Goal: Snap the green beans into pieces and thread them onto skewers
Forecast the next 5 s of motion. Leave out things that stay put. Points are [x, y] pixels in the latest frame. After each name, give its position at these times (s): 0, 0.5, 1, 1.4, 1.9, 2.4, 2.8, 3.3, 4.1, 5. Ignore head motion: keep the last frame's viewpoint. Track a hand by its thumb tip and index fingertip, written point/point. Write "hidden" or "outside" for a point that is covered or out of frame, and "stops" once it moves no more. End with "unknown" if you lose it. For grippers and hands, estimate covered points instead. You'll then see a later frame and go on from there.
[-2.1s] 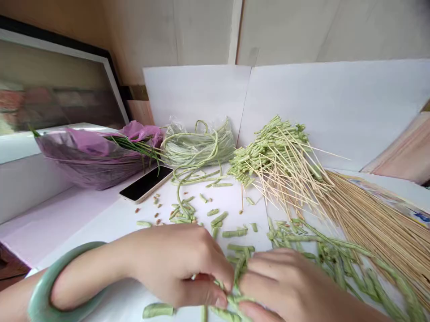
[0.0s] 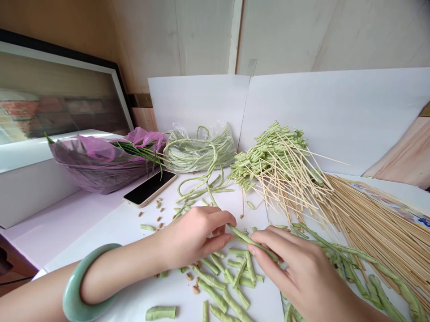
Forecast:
long green bean: [236, 233] [216, 241] [162, 220] [186, 228] [190, 211] [192, 213] [192, 216] [205, 224] [216, 216] [206, 219]
left hand: [232, 236]/[236, 231] [204, 195]/[212, 198] [191, 164]/[194, 165] [188, 170]/[202, 167] [260, 273]/[250, 262] [260, 276]/[240, 277] [254, 281]/[237, 290] outside [256, 276]/[250, 254] outside

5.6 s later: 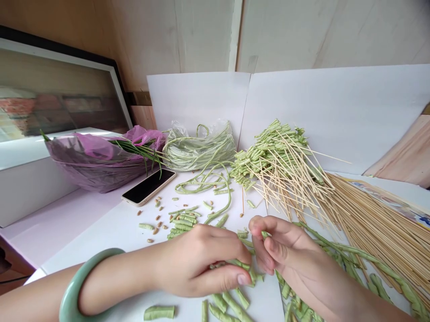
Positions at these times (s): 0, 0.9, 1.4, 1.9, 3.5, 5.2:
long green bean: [212, 217] [233, 255] [233, 261] [238, 282] [243, 271] [241, 275]
left hand: [250, 284]/[250, 285] [249, 265]/[244, 249] [244, 282]/[227, 290] [236, 271]/[233, 281] [254, 302]/[230, 309] [241, 286]/[231, 296]
right hand: [266, 235]/[255, 238] [254, 249]/[252, 262] [255, 270]/[257, 296] [246, 275]/[230, 278] [254, 289]/outside [245, 310]/outside

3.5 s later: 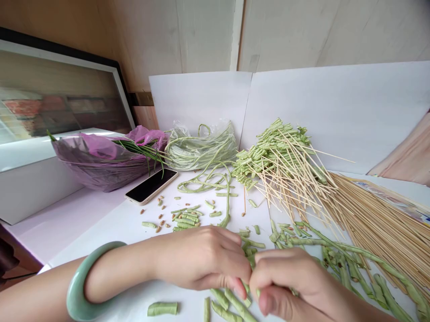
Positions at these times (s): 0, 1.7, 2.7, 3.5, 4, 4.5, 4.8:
long green bean: [245, 268] [243, 273] [245, 236] [254, 248] [244, 245] [245, 268] [229, 257]
left hand: [256, 299]/[232, 306] [243, 284]/[233, 294] [244, 241]/[237, 246] [245, 248]/[247, 242] [238, 242]/[244, 237] [251, 273]/[232, 279] outside
right hand: [256, 286]/[266, 319] [247, 307]/outside [266, 240]/[253, 245] [256, 248]/[253, 263] [256, 243]/[256, 260] [253, 263]/[262, 294] unknown

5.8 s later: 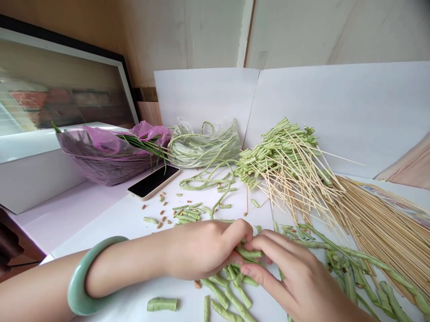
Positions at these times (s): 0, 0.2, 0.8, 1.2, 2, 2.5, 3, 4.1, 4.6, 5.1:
long green bean: [247, 253] [248, 249] [252, 281] [249, 275] [248, 240] [248, 259] hidden [249, 266] [253, 307] [271, 263]
left hand: [244, 256]/[246, 246] [254, 260]/[233, 256] [247, 293]/[231, 288] [251, 299]/[231, 281] [248, 251]/[244, 245] [260, 278]/[238, 277] [265, 318]/[222, 296] [250, 276]/[227, 282] outside/[216, 314] [254, 253]/[241, 263]
right hand: [251, 257]/[251, 262] [264, 252]/[258, 263] [256, 276]/[253, 295] [254, 277]/[270, 303] [267, 245]/[257, 252] [262, 264]/[263, 291] unknown

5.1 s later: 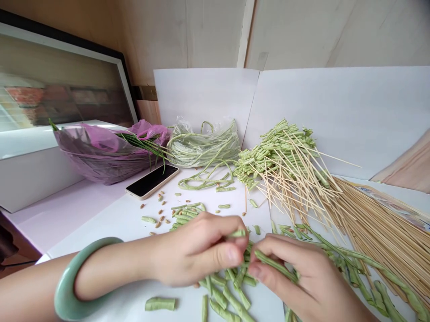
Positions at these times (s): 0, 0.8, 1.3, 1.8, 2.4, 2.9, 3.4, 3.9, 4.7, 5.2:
long green bean: [269, 262] [250, 241] [247, 260] [248, 256] [249, 251] [246, 264] [271, 320] [241, 253] hidden hidden
left hand: [253, 252]/[240, 263] [249, 248]/[243, 250] [268, 277]/[232, 285] outside/[214, 317] [252, 254]/[254, 249] [254, 277]/[228, 286] outside [255, 275]/[232, 279] [248, 236]/[243, 233] [190, 178]/[199, 175]
right hand: [251, 257]/[252, 267] [266, 246]/[258, 254] [262, 266]/[257, 289] unknown

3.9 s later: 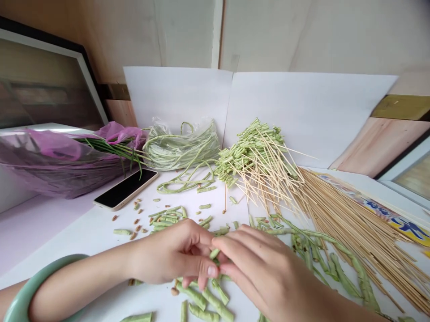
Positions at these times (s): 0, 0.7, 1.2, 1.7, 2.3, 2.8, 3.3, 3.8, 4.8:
thin long green bean: [178, 190] [178, 190] [178, 190] [174, 180] [164, 174] [167, 150] [160, 170] [170, 212] [140, 193]
left hand: [227, 272]/[208, 281] [222, 235]/[220, 232] [168, 182]/[179, 178] [177, 182]/[175, 180] [172, 163]/[171, 163] [171, 162]/[171, 158] [179, 176]/[182, 173] [193, 218]/[190, 213] [179, 199]/[175, 211]
right hand: [230, 253]/[213, 252] [311, 243]/[292, 220] unknown

